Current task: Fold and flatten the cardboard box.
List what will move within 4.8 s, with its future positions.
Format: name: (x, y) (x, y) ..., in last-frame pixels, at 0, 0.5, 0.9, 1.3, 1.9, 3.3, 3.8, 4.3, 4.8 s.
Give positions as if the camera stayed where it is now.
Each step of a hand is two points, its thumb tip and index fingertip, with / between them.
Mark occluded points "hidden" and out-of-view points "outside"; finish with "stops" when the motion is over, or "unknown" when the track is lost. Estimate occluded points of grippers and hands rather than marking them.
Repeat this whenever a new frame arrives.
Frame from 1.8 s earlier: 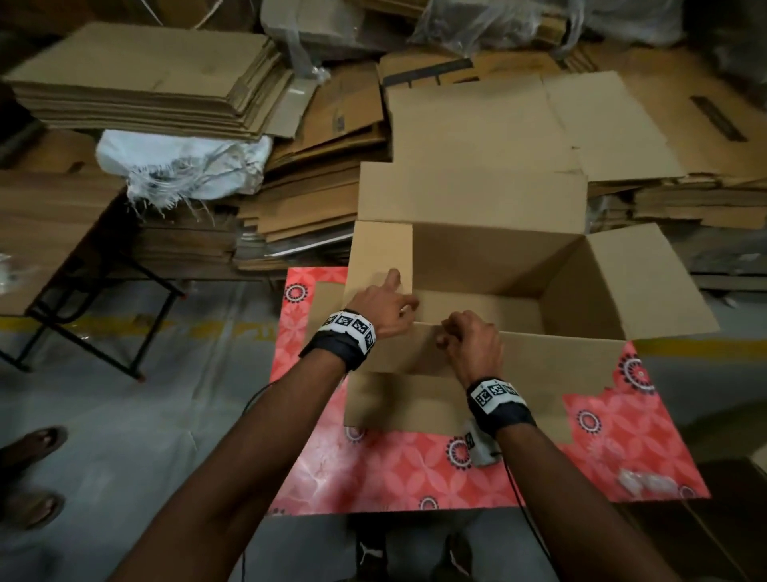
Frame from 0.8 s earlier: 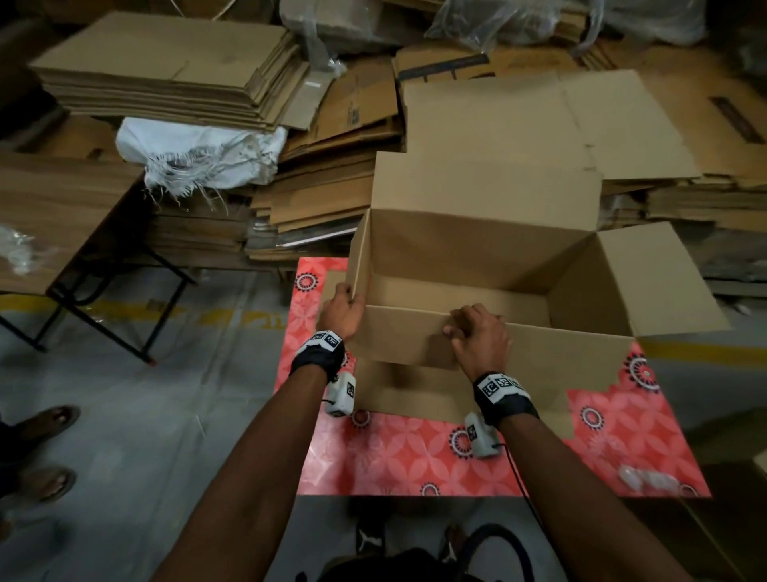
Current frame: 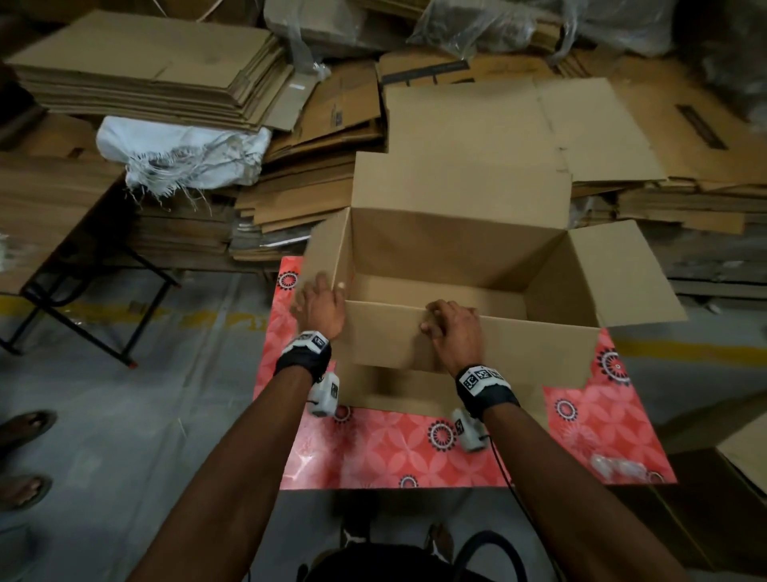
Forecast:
brown cardboard box: (455, 294) (452, 286) (487, 305) (498, 308) (465, 309) (497, 272) (487, 328) (504, 341) (507, 321)
left hand: (340, 288)/(326, 282) (415, 373)/(421, 339) (439, 322)/(451, 302) (427, 321)/(431, 293) (402, 364)/(348, 362) (418, 276)/(377, 227) (414, 325)/(395, 289) (493, 456)/(475, 361) (464, 398)/(468, 347)
right hand: (423, 326)/(428, 312) (486, 371)/(481, 344) (531, 311)/(523, 298) (550, 308)/(569, 279) (562, 362)/(609, 358) (574, 271)/(624, 231) (569, 337)/(586, 298) (539, 392)/(543, 347) (532, 402)/(517, 351)

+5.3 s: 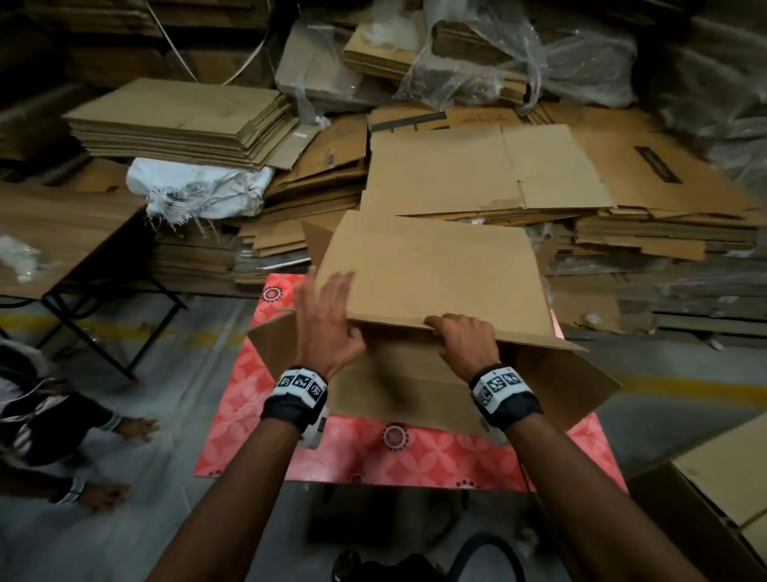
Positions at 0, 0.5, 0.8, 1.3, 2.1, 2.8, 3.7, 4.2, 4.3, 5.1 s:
brown cardboard box: (431, 306) (421, 307) (413, 302) (416, 305) (422, 308) (395, 358) (395, 370) (398, 339) (403, 331) (482, 270)
left hand: (349, 330)/(348, 275) (288, 351)/(281, 353) (304, 343)/(286, 292) (396, 322)/(398, 316) (406, 323)/(428, 307) (376, 411)/(396, 396) (378, 476)/(377, 434) (386, 393)/(400, 387) (392, 376)/(410, 369) (402, 295)/(453, 219)
right hand: (448, 339)/(428, 320) (437, 337)/(421, 316) (431, 338)/(416, 316) (511, 343)/(518, 305) (546, 371)/(552, 363) (472, 432)/(469, 428) (468, 461)/(463, 444) (463, 396)/(457, 369) (469, 379)/(460, 358) (548, 260)/(550, 251)

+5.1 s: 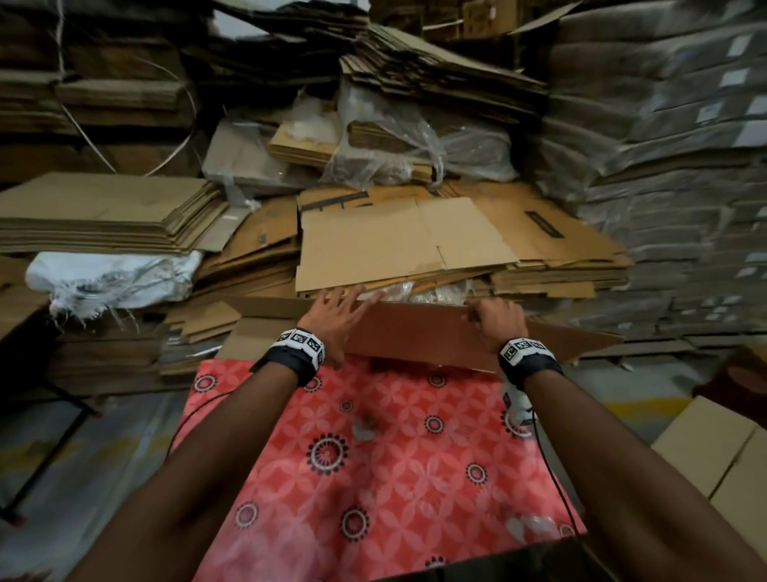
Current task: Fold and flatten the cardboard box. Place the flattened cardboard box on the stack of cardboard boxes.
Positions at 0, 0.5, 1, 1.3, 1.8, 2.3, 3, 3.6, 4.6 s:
brown cardboard box: (413, 332) (420, 330) (420, 327) (423, 321) (417, 277) (434, 193) (421, 136) (409, 218) (403, 233)
left hand: (342, 367)/(380, 289) (358, 317)/(362, 293) (362, 291)/(359, 274) (364, 284)/(362, 265) (352, 231)/(340, 224) (368, 135)/(375, 127) (365, 112)/(374, 96) (363, 234)/(375, 222) (370, 280)/(370, 265)
right hand: (468, 316)/(469, 308) (482, 302)/(482, 292) (476, 304)/(480, 279) (485, 295)/(485, 269) (481, 224)/(486, 209) (504, 141)/(500, 133) (475, 108)/(465, 94) (456, 231)/(439, 216) (449, 270)/(441, 254)

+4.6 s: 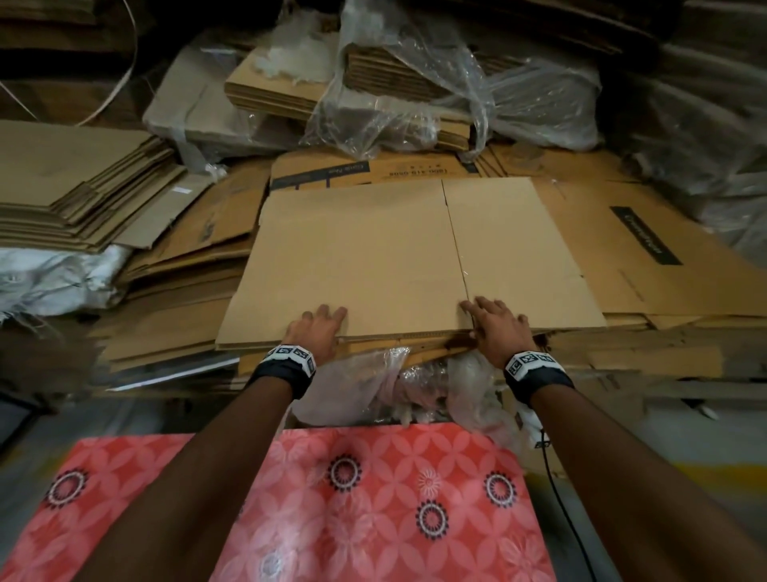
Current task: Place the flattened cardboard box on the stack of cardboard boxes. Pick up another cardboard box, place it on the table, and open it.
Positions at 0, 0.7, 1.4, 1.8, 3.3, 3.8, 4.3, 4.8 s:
brown cardboard box: (401, 258) (395, 277) stops
left hand: (335, 339)/(341, 308) (353, 381)/(361, 360) outside outside unknown
right hand: (475, 334)/(464, 301) (505, 391)/(496, 357) outside outside unknown

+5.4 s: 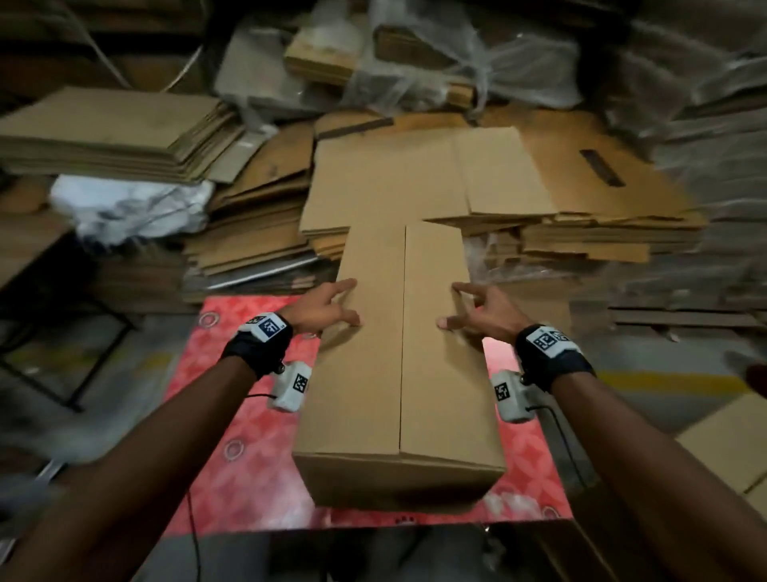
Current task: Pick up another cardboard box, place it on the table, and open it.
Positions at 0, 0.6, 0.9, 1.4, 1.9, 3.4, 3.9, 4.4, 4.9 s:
brown cardboard box: (401, 354) (383, 366) (383, 365) (387, 347) (390, 346) (377, 345) (386, 339) (365, 343) (376, 354)
left hand: (362, 325)/(353, 284) (335, 379)/(330, 344) (356, 461)/(329, 380) (366, 457)/(345, 378) (364, 442)/(348, 373) (343, 409)/(340, 379) (335, 403)/(341, 368) (384, 442)/(400, 380) (260, 435)/(263, 397)
right hand: (435, 325)/(452, 288) (411, 379)/(425, 347) (402, 422)/(424, 380) (385, 415)/(398, 384) (375, 440)/(393, 381) (384, 404)/(400, 364) (467, 456)/(462, 435) (417, 462)/(414, 368) (315, 478)/(361, 413)

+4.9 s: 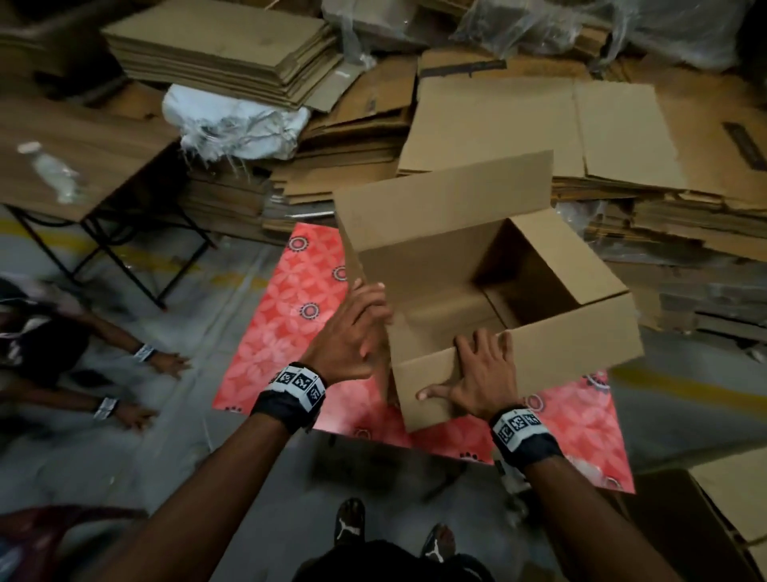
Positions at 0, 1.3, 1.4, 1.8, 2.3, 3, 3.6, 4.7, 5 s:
brown cardboard box: (473, 300) (463, 279) (470, 278) (496, 288) (503, 290) (492, 287) (492, 277) (496, 284) (487, 285)
left hand: (378, 345)/(391, 311) (492, 332)/(494, 312) (512, 332)/(509, 317) (516, 336)/(513, 320) (515, 335)/(512, 320) (469, 353)/(484, 324) (463, 281)/(472, 266) (461, 281)/(450, 241) (403, 330)/(382, 314)
right hand: (418, 395)/(456, 349) (536, 326)/(547, 312) (556, 331)/(568, 305) (620, 338)/(662, 322) (610, 344)/(642, 334) (633, 342)/(653, 344) (634, 334)/(674, 303) (623, 358)/(653, 351) (574, 382)/(598, 382)

